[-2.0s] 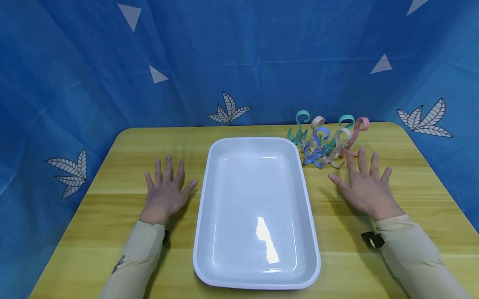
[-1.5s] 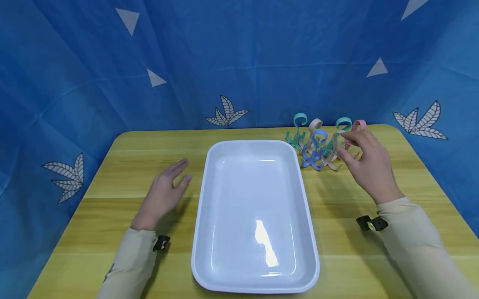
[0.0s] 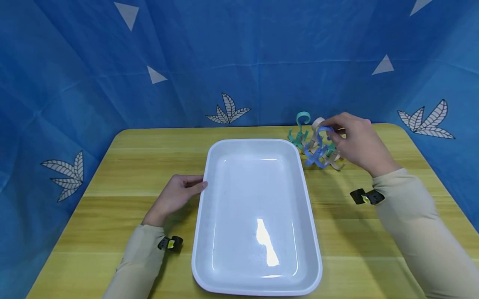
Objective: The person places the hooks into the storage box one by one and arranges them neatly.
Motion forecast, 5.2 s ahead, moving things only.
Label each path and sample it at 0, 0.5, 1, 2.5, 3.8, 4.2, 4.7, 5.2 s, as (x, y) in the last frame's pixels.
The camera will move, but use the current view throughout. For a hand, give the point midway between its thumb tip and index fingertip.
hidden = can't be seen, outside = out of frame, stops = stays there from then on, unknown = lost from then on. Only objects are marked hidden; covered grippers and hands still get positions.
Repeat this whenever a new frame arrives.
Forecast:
blue plastic hook: (319, 148) (327, 142) (311, 138) (258, 149) (241, 157) stops
right hand: (327, 130) (334, 120) (317, 115) (258, 130) (236, 141) (238, 139) (256, 138) (292, 132)

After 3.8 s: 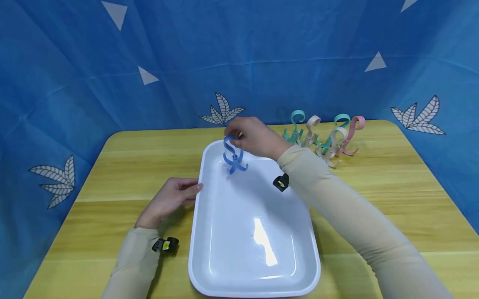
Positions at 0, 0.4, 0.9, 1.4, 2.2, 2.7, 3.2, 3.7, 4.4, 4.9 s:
beige plastic hook: (332, 148) (332, 148) (332, 148) (332, 148) (332, 148) (332, 148) (332, 148) (322, 145) (326, 143) (327, 138)
right hand: (229, 141) (231, 139) (249, 138) (284, 132) (327, 123) (341, 125) (341, 129) (340, 129) (346, 125) (350, 124)

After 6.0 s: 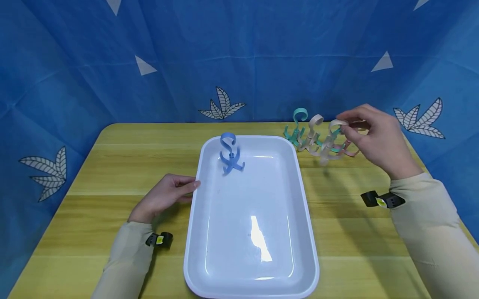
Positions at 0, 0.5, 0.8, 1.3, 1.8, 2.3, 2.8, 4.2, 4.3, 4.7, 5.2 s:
beige plastic hook: (329, 144) (322, 141) (315, 141) (298, 143) (282, 145) (274, 151) (271, 154) stops
right hand: (340, 123) (332, 119) (323, 119) (306, 121) (289, 125) (278, 133) (275, 135) (319, 125) (324, 124) (350, 117) (367, 111)

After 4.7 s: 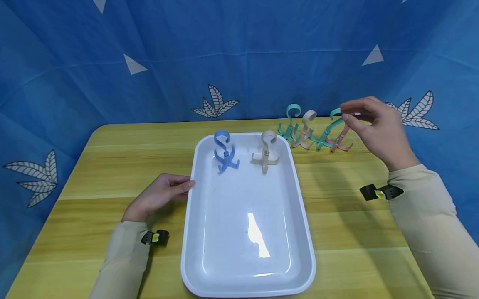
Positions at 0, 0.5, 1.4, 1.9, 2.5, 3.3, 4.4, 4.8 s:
pink plastic hook: (342, 137) (342, 137) (346, 132) (347, 132) (352, 127) (364, 126) (367, 135) (358, 140)
right hand: (343, 112) (360, 106) (361, 108) (359, 111) (366, 104) (380, 102) (376, 107) (372, 113)

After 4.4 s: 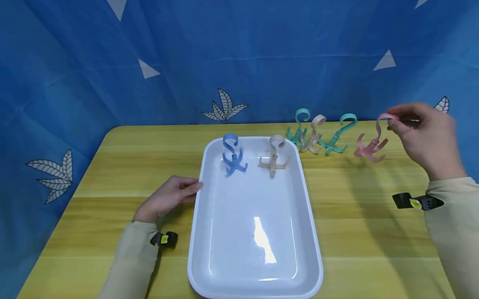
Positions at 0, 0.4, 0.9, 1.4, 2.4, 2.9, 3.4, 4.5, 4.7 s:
pink plastic hook: (376, 140) (370, 146) (364, 149) (353, 153) (326, 158) (315, 159) (301, 161) (266, 171) (260, 172)
right hand: (388, 112) (383, 118) (375, 126) (363, 132) (333, 138) (323, 140) (306, 143) (265, 157) (258, 159)

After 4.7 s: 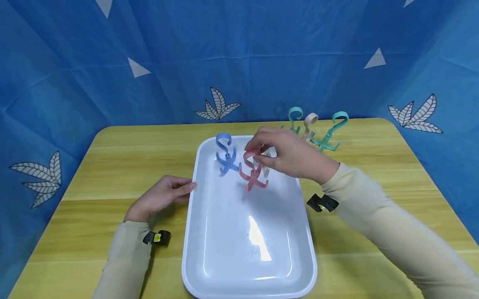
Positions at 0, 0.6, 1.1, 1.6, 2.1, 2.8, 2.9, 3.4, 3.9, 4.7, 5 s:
pink plastic hook: (254, 171) (237, 177) (228, 179) stops
right hand: (251, 158) (232, 163) (225, 166) (238, 160) (262, 155) (307, 135) (312, 133) (336, 123) (348, 110) (344, 113) (343, 113)

